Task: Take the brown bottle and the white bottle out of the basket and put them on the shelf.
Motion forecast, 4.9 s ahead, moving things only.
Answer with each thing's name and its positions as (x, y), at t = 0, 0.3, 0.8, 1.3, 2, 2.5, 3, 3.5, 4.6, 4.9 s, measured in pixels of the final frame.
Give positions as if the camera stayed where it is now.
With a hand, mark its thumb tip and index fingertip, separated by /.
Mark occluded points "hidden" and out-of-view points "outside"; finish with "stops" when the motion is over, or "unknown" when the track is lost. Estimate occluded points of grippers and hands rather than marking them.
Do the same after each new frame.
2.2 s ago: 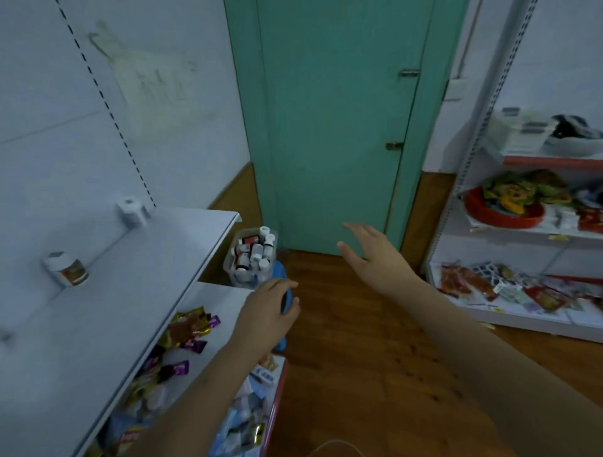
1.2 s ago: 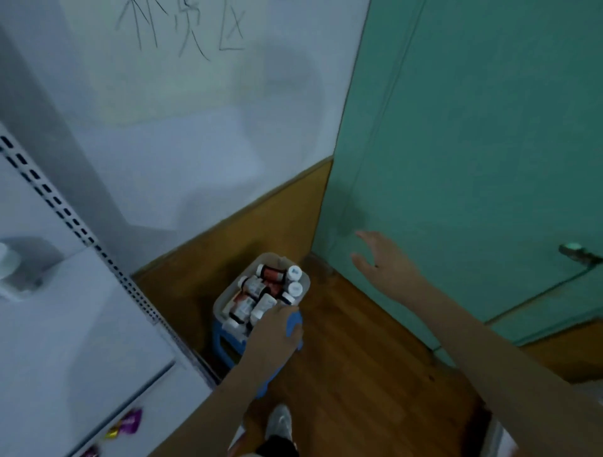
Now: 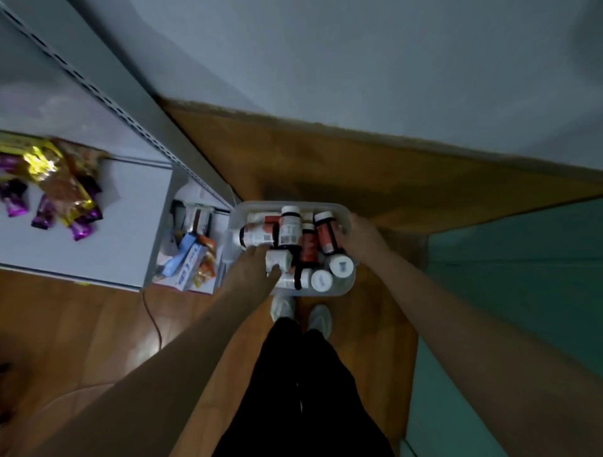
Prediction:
brown bottle with pink-white label: (290, 227) (290, 227) (292, 220) (260, 202) hidden hidden hidden hidden hidden hidden
brown bottle with red Fe label: (327, 234) (324, 227) (324, 222) (334, 202) hidden hidden hidden hidden hidden hidden
left hand: (276, 266)/(267, 246) (290, 225)/(275, 217) (305, 219)/(281, 221) (276, 203)/(262, 200) unknown
right hand: (331, 225)/(339, 228) (322, 242)/(331, 229) (314, 241)/(326, 229) (322, 227)/(337, 208) unknown

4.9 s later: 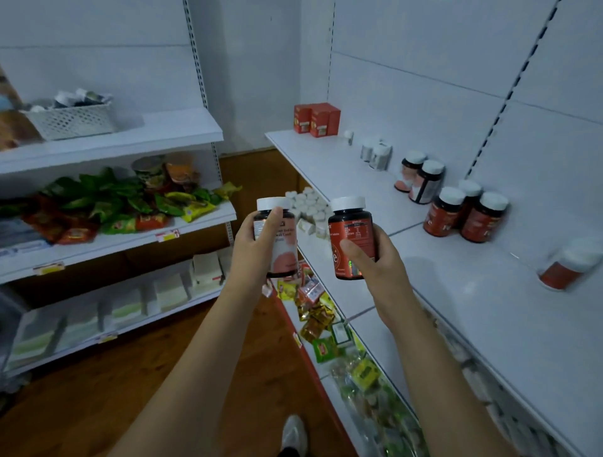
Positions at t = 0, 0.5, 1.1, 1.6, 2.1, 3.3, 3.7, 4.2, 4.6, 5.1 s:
brown bottle with pink-white label: (278, 238) (351, 163) (394, 163) (392, 178) (391, 179) (386, 165) (387, 167) hidden hidden hidden
brown bottle with red Fe label: (351, 239) (395, 196) (459, 228) (462, 231) (463, 222) (463, 222) (463, 222) hidden hidden hidden
left hand: (280, 206)/(280, 213) (358, 164)/(355, 174) (404, 196)/(407, 183) (396, 212)/(397, 199) (396, 213)/(395, 201) (389, 195)/(394, 183) (377, 221)/(381, 213) outside unknown
right hand: (340, 239)/(351, 224) (386, 197)/(398, 189) (452, 227)/(476, 232) (441, 232)/(460, 249) (442, 237)/(485, 249) (441, 245)/(483, 260) (463, 252)/(478, 258) outside unknown

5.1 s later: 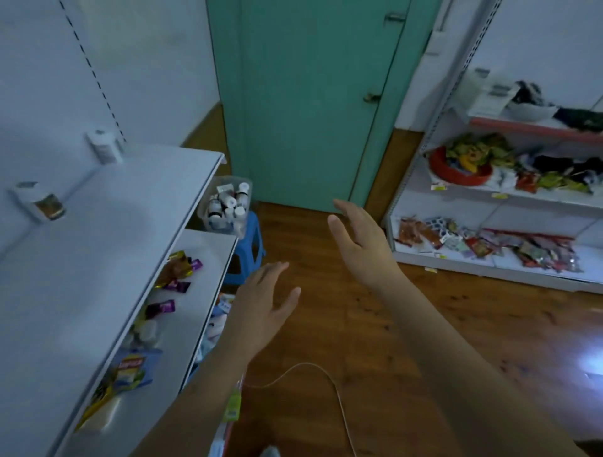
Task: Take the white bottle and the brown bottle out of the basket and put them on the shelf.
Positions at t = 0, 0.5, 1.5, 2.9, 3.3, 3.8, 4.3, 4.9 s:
white bottle with printed label: (228, 200) (228, 200) (228, 200) (228, 200) (225, 199) (226, 192) (216, 152) (243, 86)
brown bottle with red Fe label: hidden hidden hidden (224, 182) (229, 195) (227, 189) (198, 132) (212, 56)
left hand: (299, 286)/(288, 259) (313, 183)/(303, 174) (253, 130)/(246, 133) (232, 182)/(226, 192) (233, 195)/(224, 205) (231, 187)/(223, 199) (220, 146)/(215, 157) (241, 81)/(240, 85)
right hand: (331, 214)/(333, 197) (332, 129)/(332, 126) (250, 75)/(246, 76) (223, 174)/(211, 180) (231, 193)/(218, 200) (231, 186)/(216, 194) (206, 133)/(196, 137) (209, 44)/(196, 58)

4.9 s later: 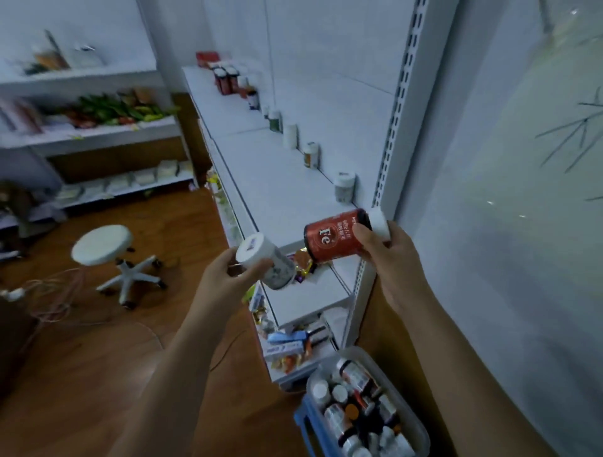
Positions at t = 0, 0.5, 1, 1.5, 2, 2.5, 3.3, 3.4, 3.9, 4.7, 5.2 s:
white bottle with printed label: (267, 262) (102, 217) (111, 168) (121, 121) (125, 98) (145, 85) (192, 75) (196, 76) (204, 81) (196, 74) (208, 69)
brown bottle with red Fe label: (341, 236) (182, 198) (160, 156) (152, 112) (146, 91) (170, 83) (203, 80) (205, 82) stops
left hand: (269, 258)/(261, 247) (93, 200)/(114, 201) (106, 152)/(126, 161) (120, 109)/(132, 117) (124, 89)/(135, 96) (147, 79)/(155, 85) (198, 79)/(198, 76) (201, 81)/(201, 76) (206, 89)/(207, 86) (198, 84)/(199, 80) (211, 76)/(210, 74)
right hand: (352, 225)/(355, 220) (176, 161)/(202, 174) (158, 126)/(173, 140) (149, 92)/(165, 106) (146, 75)/(160, 87) (175, 73)/(180, 79) (199, 86)/(213, 84) (201, 89)/(216, 89) (208, 90)/(218, 93) (200, 88)/(209, 85) (203, 87)/(211, 88)

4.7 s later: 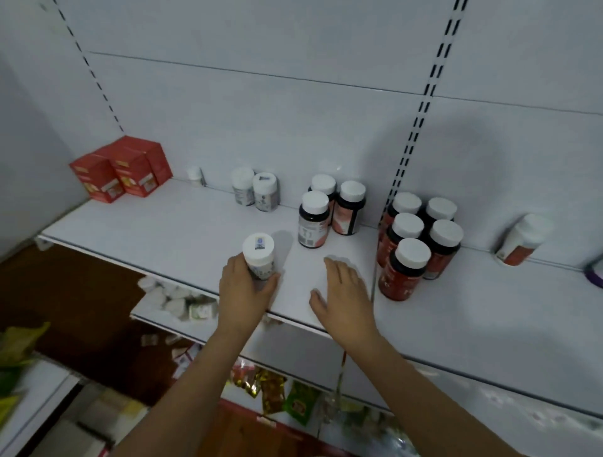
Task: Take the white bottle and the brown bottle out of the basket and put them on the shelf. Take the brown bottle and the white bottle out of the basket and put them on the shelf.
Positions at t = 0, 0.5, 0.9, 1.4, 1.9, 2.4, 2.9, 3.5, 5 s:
white bottle with printed label: (260, 255) (238, 209) (232, 197) (232, 199) hidden hidden hidden hidden hidden
left hand: (276, 277)/(253, 262) (250, 224)/(229, 217) (242, 214)/(225, 209) (248, 247)/(222, 219) (465, 361)/(478, 343) outside unknown
right hand: (315, 291)/(327, 263) (313, 281)/(325, 265) (313, 280)/(324, 260) (314, 280)/(325, 264) (551, 363)/(538, 354) outside unknown

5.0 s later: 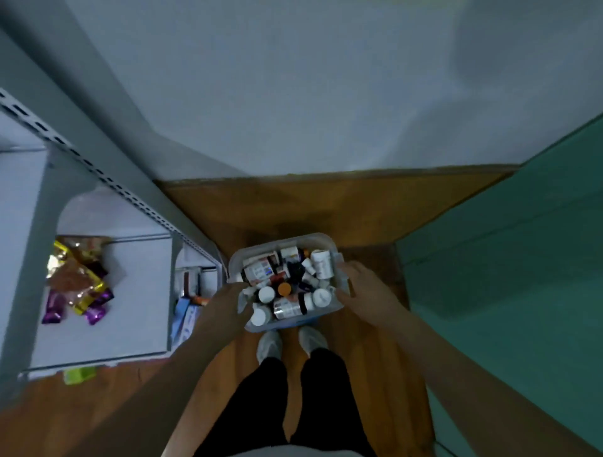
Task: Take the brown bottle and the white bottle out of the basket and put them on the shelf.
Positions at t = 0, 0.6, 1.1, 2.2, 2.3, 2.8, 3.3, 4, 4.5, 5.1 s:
brown bottle with pink-white label: (293, 305) (301, 301) (299, 282) hidden hidden hidden hidden hidden hidden hidden
white bottle with printed label: (322, 298) (320, 297) (333, 267) hidden hidden hidden hidden hidden hidden hidden
left hand: (252, 305)/(246, 287) (294, 309)/(293, 289) (306, 302)/(289, 284) unknown
right hand: (335, 288)/(337, 262) (327, 303)/(315, 285) (327, 278)/(329, 258) unknown

